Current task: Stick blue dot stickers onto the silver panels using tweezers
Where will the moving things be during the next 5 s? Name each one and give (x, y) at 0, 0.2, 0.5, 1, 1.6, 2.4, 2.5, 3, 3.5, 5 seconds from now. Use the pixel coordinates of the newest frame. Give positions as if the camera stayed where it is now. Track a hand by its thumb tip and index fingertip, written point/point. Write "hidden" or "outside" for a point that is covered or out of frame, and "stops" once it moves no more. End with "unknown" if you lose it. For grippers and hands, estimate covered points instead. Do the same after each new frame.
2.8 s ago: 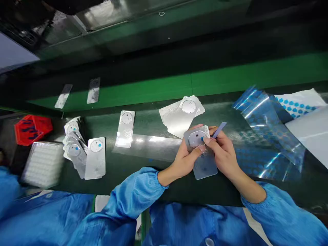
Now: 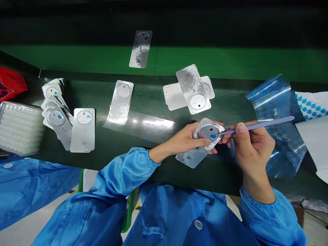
purple tweezers: (257, 126) (257, 126) (255, 125) (245, 126) (234, 127) (234, 127) (233, 126) (246, 124) (254, 125) hidden
silver panel: (199, 143) (199, 143) (199, 143) (204, 141) (205, 142) (205, 143) (204, 142) (204, 130) (125, 43) (125, 43)
silver panel: (193, 89) (193, 89) (193, 89) (193, 89) (193, 89) (193, 89) (193, 89) (193, 89) (193, 89) (198, 140)
blue dot sticker: (213, 136) (213, 136) (212, 136) (212, 129) (213, 130) (213, 130) (213, 130) hidden hidden hidden
left hand: (219, 146)/(224, 127) (219, 145)/(223, 127) (221, 144)/(223, 127) (220, 139)/(221, 116) (222, 138)/(222, 116) (220, 138)/(222, 118) (218, 137)/(221, 116) (221, 121)/(214, 119) (186, 13)/outside (213, 140)/(222, 119)

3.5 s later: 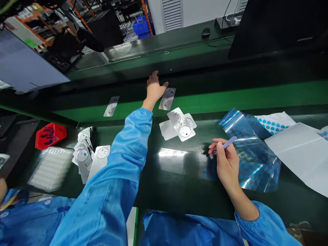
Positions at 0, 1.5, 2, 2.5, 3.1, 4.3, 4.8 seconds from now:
purple tweezers: (227, 144) hidden (226, 163) (225, 159) (224, 145) (223, 142) (214, 147)
silver panel: (181, 124) (191, 162) (192, 162) (188, 161) (191, 164) (194, 162) (202, 166)
blue dot sticker: hidden hidden hidden hidden (205, 158) (203, 151) (203, 153)
left hand: (170, 84)/(165, 74) (198, 160)/(207, 143) (199, 160)/(206, 144) (197, 155)/(203, 144) (199, 161)/(205, 145) (198, 156)/(202, 138) (203, 162)/(202, 139)

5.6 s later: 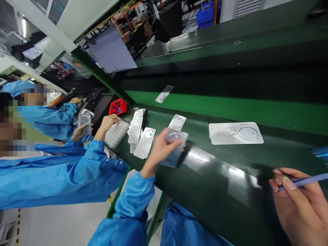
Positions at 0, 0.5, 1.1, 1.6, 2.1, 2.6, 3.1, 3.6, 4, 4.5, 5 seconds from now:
purple tweezers: (305, 182) (321, 181) (316, 199) (306, 201) (327, 178) (324, 176) outside (285, 169) (286, 170) (295, 175) (303, 181)
silver panel: (173, 148) (145, 140) (145, 140) (145, 140) (145, 140) (145, 140) (145, 140) (145, 140) (145, 140) (145, 140) hidden
silver panel: (236, 133) (236, 133) (244, 139) (243, 169) (245, 182) (245, 182) (249, 180) (250, 179) (251, 180) (233, 174) (148, 140)
blue dot sticker: (202, 153) (151, 135) (151, 135) (151, 135) (151, 135) (151, 135) (151, 135) (151, 135) (151, 135) (151, 135) hidden
blue dot sticker: hidden hidden hidden hidden (265, 180) (265, 180) (260, 170) (259, 168) (260, 168) (192, 145) (153, 131)
left hand: (186, 140)/(178, 136) (216, 130)/(215, 126) (262, 139)/(264, 132) (264, 164)/(267, 150) (273, 189)/(278, 174) (274, 189)/(279, 174) (272, 177)/(272, 159) (269, 176)/(266, 153) (267, 179)/(267, 154) (252, 168)/(248, 169) (152, 122)/(145, 112)
right hand: (276, 174)/(281, 171) (303, 172)/(286, 167) (294, 190)/(283, 193) (288, 195)/(282, 203) (301, 170)/(295, 179) (296, 169)/(292, 178) outside/(322, 176) (260, 166)/(258, 165) (261, 167)/(259, 164) unknown

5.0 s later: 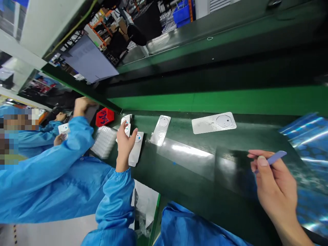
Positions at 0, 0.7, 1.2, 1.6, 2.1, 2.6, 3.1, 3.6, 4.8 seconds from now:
purple tweezers: (271, 161) (299, 171) (283, 166) (281, 159) (275, 154) (274, 155) (258, 152) (261, 154) hidden
silver panel: (214, 123) (220, 111) (222, 163) (223, 171) (222, 169) (222, 169) (229, 166) (231, 168) (135, 148)
blue dot sticker: hidden hidden hidden (241, 167) (241, 164) (240, 163) (240, 155) hidden hidden
left hand: (138, 128)/(130, 119) (224, 115)/(221, 111) (238, 158)/(237, 145) (245, 172)/(243, 156) (244, 172)/(244, 157) (245, 167)/(244, 158) (239, 164)/(241, 140) (240, 164)/(243, 142) (140, 138)/(132, 131)
right hand: (258, 157)/(247, 155) (279, 164)/(268, 164) (263, 162)/(262, 167) (263, 155)/(258, 163) (253, 151)/(253, 159) (252, 151)/(251, 158) (233, 156)/(236, 157) (235, 156)/(239, 159) unknown

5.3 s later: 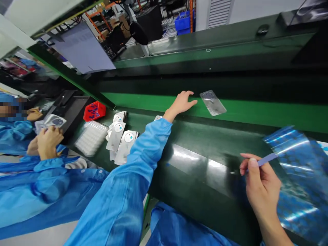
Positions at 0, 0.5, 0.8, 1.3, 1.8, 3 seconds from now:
purple tweezers: (263, 161) (277, 181) (265, 177) (268, 177) (271, 162) (263, 156)
silver panel: (213, 103) (214, 99) (214, 96) (218, 156) (219, 172) (222, 167)
blue dot sticker: hidden hidden hidden hidden (232, 167) (229, 157)
right hand: (250, 158)/(239, 158) (262, 176)/(255, 175) (252, 173)/(246, 175) (252, 171)/(249, 176) (254, 158)/(250, 165) (244, 156)/(242, 153)

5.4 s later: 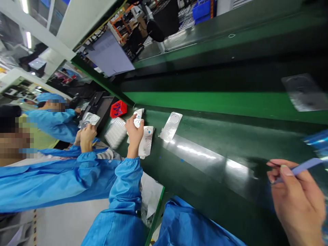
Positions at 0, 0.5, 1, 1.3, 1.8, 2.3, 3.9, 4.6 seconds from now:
purple tweezers: (300, 169) (304, 160) outside (298, 187) (323, 191) (312, 163) hidden (286, 161)
silver panel: (304, 92) (304, 92) (309, 68) (291, 107) (239, 164) (239, 172) (246, 167) (250, 172)
blue dot sticker: hidden hidden hidden hidden hidden (255, 167) (255, 155) hidden
right hand: (275, 167)/(268, 164) (286, 158)/(267, 155) (310, 175)/(292, 172) (276, 180)/(269, 184) (294, 181)/(285, 187) (284, 158)/(279, 168) unknown

